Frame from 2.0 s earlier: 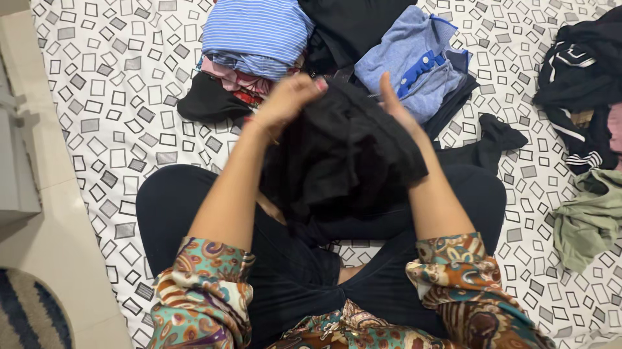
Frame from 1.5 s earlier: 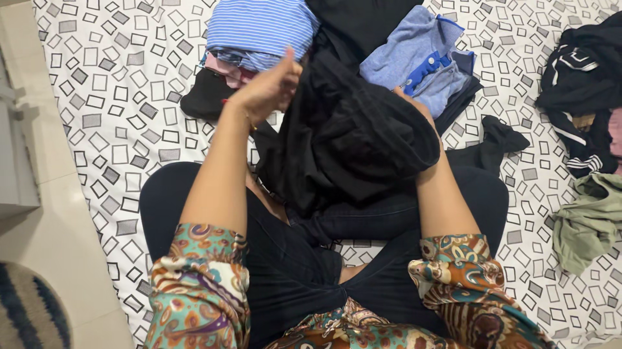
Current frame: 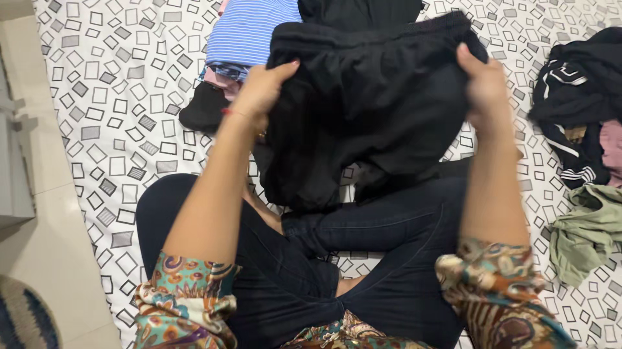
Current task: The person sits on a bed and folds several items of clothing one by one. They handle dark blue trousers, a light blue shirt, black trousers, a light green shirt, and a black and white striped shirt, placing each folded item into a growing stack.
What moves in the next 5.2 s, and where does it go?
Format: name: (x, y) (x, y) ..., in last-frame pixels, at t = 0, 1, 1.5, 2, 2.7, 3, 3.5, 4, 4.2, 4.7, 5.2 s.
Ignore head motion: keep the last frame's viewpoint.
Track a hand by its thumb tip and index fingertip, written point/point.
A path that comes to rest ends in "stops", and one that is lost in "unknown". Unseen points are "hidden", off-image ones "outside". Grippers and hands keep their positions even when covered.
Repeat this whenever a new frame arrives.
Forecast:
black trousers with printed logo: (369, 102) (382, 91) (340, 85) (324, 87) (308, 70) (308, 69) (322, 89) (312, 95) (318, 103) (294, 81) (288, 82)
left hand: (297, 64)/(302, 73) (349, 105)/(354, 61) (285, 65)/(326, 64) (295, 57)/(316, 60) (303, 73)/(292, 39) (245, 39)/(265, 21) (190, 25)/(203, 17) (212, 46)/(228, 53) (271, 77)/(272, 89) (154, 17)/(169, 14) (136, 28)/(150, 22)
right hand: (462, 44)/(449, 53) (424, 54)/(424, 27) unknown

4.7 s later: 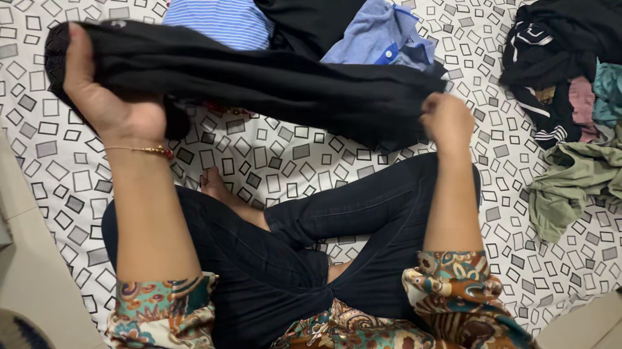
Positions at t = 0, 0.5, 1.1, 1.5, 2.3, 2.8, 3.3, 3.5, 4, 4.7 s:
black trousers with printed logo: (258, 82) (251, 84) (276, 61) (240, 75) (271, 127) (253, 125) (304, 110) (302, 126) (312, 124) (269, 116)
left hand: (80, 31)/(100, 25) (64, 44)/(81, 35) (78, 67)/(111, 48) (80, 65)/(87, 45) (345, 135)/(340, 114) (323, 129)/(321, 121) (322, 69)/(317, 68) (327, 111)/(318, 97) (306, 123)/(297, 113) (276, 79)/(270, 74)
right hand: (431, 114)/(433, 105) (397, 139)/(408, 139) (474, 58)/(448, 39) (492, 77)/(478, 61) (498, 69)/(486, 52) (434, 89)/(447, 78) (459, 96)/(468, 83) (540, 59)/(557, 54) (535, 52)/(535, 43) (437, 85)/(447, 84)

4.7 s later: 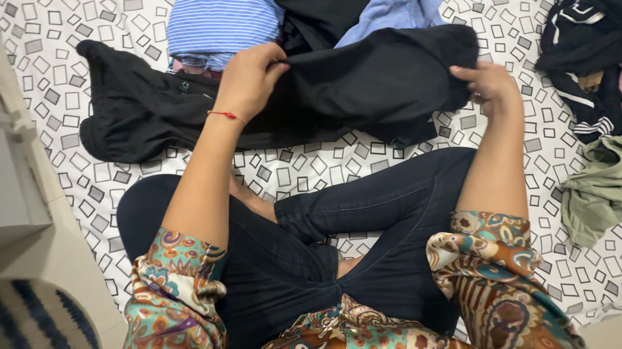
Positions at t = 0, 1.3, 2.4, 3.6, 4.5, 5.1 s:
black trousers with printed logo: (282, 105) (297, 79) (284, 119) (280, 114) (279, 118) (272, 119)
left hand: (287, 66)/(282, 61) (176, 51)/(161, 47) (270, 123)/(272, 110) (370, 137)/(370, 131) (201, 82)/(175, 72) (200, 104)/(183, 94)
right hand: (456, 71)/(467, 70) outside outside (530, 70)/(529, 67) (492, 64)/(499, 54) (450, 34)/(455, 23)

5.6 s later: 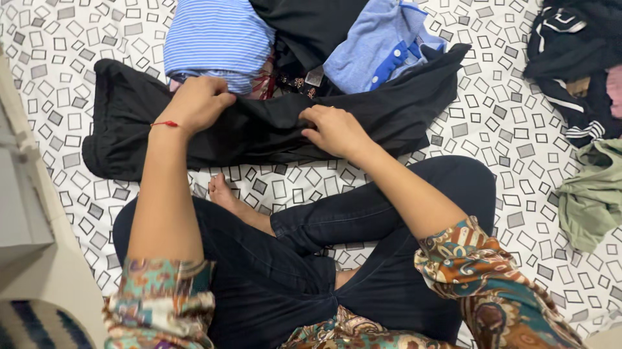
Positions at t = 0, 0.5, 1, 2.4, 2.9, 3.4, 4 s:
black trousers with printed logo: (272, 128) (275, 130) (290, 130) (282, 121) (271, 125) (268, 142) (286, 145)
left hand: (233, 96)/(225, 98) (387, 104)/(400, 88) (283, 116)/(284, 104) (254, 95)/(253, 93) (353, 117)/(342, 103) (363, 124)/(364, 100) (187, 72)/(177, 82)
right hand: (303, 134)/(305, 121) (439, 90)/(404, 102) (461, 138)/(464, 124) (488, 69)/(500, 72) (368, 146)/(363, 152) (399, 130)/(370, 112) (399, 128)/(385, 120)

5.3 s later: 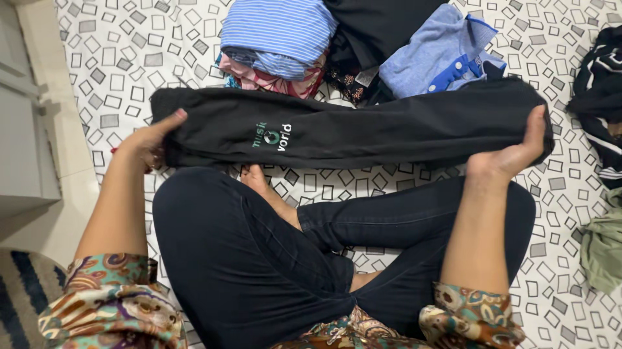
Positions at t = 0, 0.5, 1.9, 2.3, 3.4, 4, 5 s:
black trousers with printed logo: (345, 131) (392, 120) (299, 127) (314, 134) (308, 131) (312, 131) (318, 133)
left hand: (181, 119)/(174, 136) (209, 108)/(202, 93) (354, 151)/(356, 110) (337, 130)/(331, 98) (338, 98)/(330, 96) (306, 149)/(300, 102) (287, 124)/(281, 116)
right hand: (540, 111)/(522, 94) (612, 119)/(610, 103) (402, 148)/(422, 166) (409, 136)/(411, 137) (388, 185)/(390, 175) (396, 107)/(405, 103) (410, 130)/(422, 131)

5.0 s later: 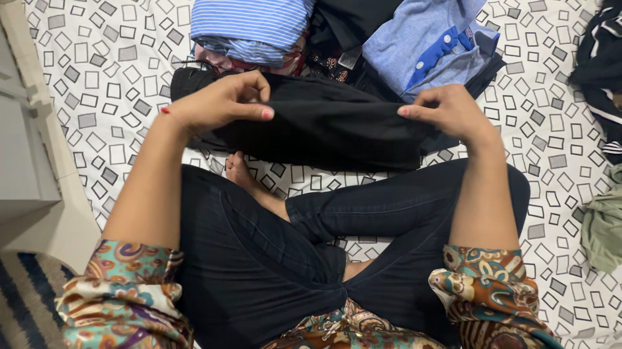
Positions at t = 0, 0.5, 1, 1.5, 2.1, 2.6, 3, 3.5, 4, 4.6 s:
black trousers with printed logo: (306, 121) (289, 124) (295, 114) (298, 116) (261, 115) (261, 117) (251, 114) (260, 113) (274, 118) (350, 122)
left hand: (271, 113)/(266, 105) (304, 120)/(305, 97) (373, 126)/(374, 99) (413, 68)/(400, 68) (252, 56)/(262, 83) (262, 89)/(244, 80) (300, 138)/(302, 127) (298, 167)/(299, 168) (323, 160)/(316, 114) (346, 109)/(352, 105)
right hand: (402, 113)/(414, 114) (394, 94)/(408, 92) (388, 139)/(401, 133) (394, 153)/(419, 148) (288, 128)/(306, 87) (301, 91)/(314, 71) (302, 72)/(312, 82) (309, 66)/(329, 72) (339, 92)/(360, 77) (372, 122)/(381, 104)

